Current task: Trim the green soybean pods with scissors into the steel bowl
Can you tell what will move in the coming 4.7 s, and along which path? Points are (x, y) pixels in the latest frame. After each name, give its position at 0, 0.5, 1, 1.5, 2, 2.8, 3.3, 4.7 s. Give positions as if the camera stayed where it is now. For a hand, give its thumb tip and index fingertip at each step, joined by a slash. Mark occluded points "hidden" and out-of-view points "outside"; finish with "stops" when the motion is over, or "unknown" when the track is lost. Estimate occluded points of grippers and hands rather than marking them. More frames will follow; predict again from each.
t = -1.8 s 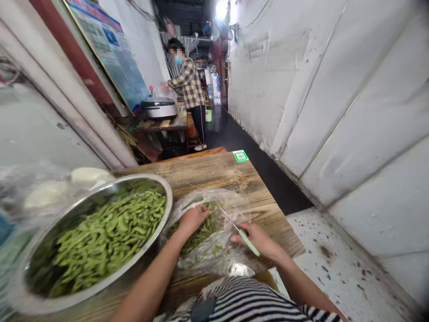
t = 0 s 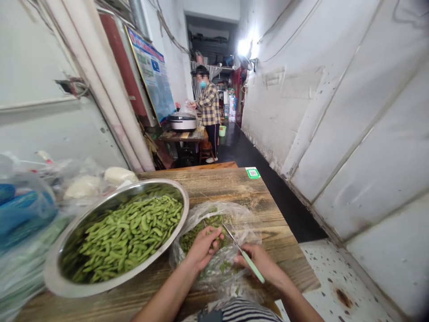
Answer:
scissors with pale green handles: (240, 250) (249, 248) (248, 251) (244, 249) (241, 247) (242, 261) (237, 229) (244, 239)
small handful of soybean pods: (219, 233) (118, 200) hidden hidden hidden hidden hidden hidden
left hand: (224, 228)/(218, 236) (131, 196)/(133, 195) (150, 205)/(147, 197) (155, 210)/(152, 210) (149, 203)/(146, 198) (142, 194)/(135, 186) (210, 225)/(214, 220) (221, 232)/(215, 234)
right hand: (233, 259)/(241, 264) (242, 256)/(249, 258) (241, 259)/(248, 260) (240, 257)/(248, 258) (240, 255)/(241, 252) (244, 270)/(244, 262) (233, 236)/(237, 232) (238, 245)/(244, 244)

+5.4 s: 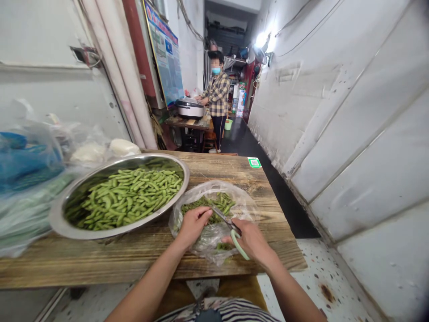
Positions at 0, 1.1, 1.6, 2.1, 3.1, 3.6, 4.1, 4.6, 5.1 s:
scissors with pale green handles: (232, 228) (241, 227) (238, 231) (236, 231) (228, 237) (236, 224) hidden hidden hidden
bag of blue-wrapped vegetables: (25, 159) (25, 159) (25, 159) (25, 159) (25, 159) (25, 159) (25, 159) (26, 169) (14, 169)
small handful of soybean pods: (207, 212) hidden hidden (35, 234) (208, 221) (166, 208) hidden hidden hidden
right hand: (226, 237)/(231, 231) (236, 233)/(236, 231) (235, 237)/(235, 231) (234, 238)/(234, 233) (220, 251)/(223, 248) (229, 230)/(231, 223) unknown

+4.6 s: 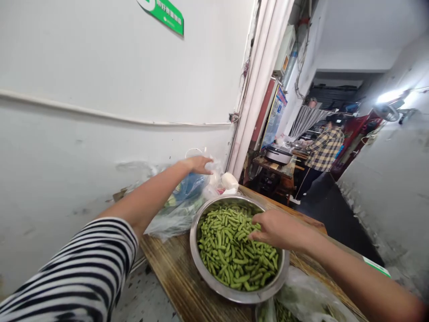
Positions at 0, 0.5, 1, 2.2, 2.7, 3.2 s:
bag of blue-wrapped vegetables: (190, 186) (188, 185) (181, 182) (265, 184) (266, 193) (267, 199)
clear bag of leafy greens: (154, 200) (154, 200) (154, 200) (154, 200) (154, 200) (144, 201)
left hand: (211, 175)/(212, 163) (212, 166)/(211, 159) (193, 135)/(188, 141) unknown
right hand: (250, 236)/(257, 233) (228, 241)/(236, 236) (167, 177)/(188, 155) (274, 138)/(273, 140) unknown

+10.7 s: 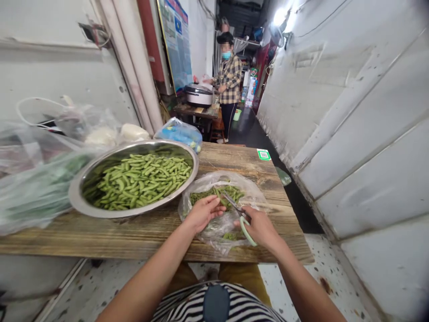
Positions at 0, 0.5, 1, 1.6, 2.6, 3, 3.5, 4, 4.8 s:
green soybean pod: hidden hidden hidden hidden hidden hidden (220, 196) (219, 204) (220, 207)
left hand: (224, 200)/(222, 201) (222, 204)/(221, 211) (224, 205)/(223, 210) (221, 201)/(219, 199) (203, 196)/(209, 189) (218, 204)/(220, 206) (224, 196)/(221, 195) (223, 197)/(220, 202) (227, 204)/(223, 207)
right hand: (237, 221)/(240, 216) (234, 227)/(238, 218) (233, 223)/(238, 221) (232, 226)/(233, 231) (242, 219)/(240, 223) (238, 228)/(238, 228) (234, 229)/(235, 227) (230, 232)/(236, 230) (230, 228)/(238, 229)

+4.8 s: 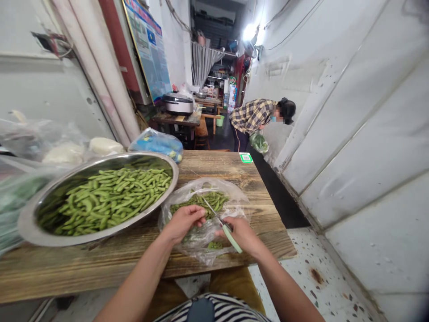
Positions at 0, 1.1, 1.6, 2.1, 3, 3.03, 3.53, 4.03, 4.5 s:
scissors with pale green handles: (223, 225) (220, 226) (223, 226) (223, 227) (238, 223) (239, 222) (228, 220) stops
left hand: (209, 211)/(206, 213) (208, 209)/(203, 207) (207, 207)/(203, 205) (209, 210)/(205, 208) (219, 206)/(219, 208) (219, 205)/(220, 208) (207, 207)/(207, 213) (205, 206)/(204, 209) (207, 204)/(207, 199)
right hand: (215, 234)/(223, 234) (211, 237)/(217, 234) (214, 235)/(216, 228) (214, 234)/(221, 234) (230, 228)/(235, 228) (231, 227)/(235, 227) (222, 229)/(226, 226) (218, 228)/(223, 226) (216, 230)/(221, 229)

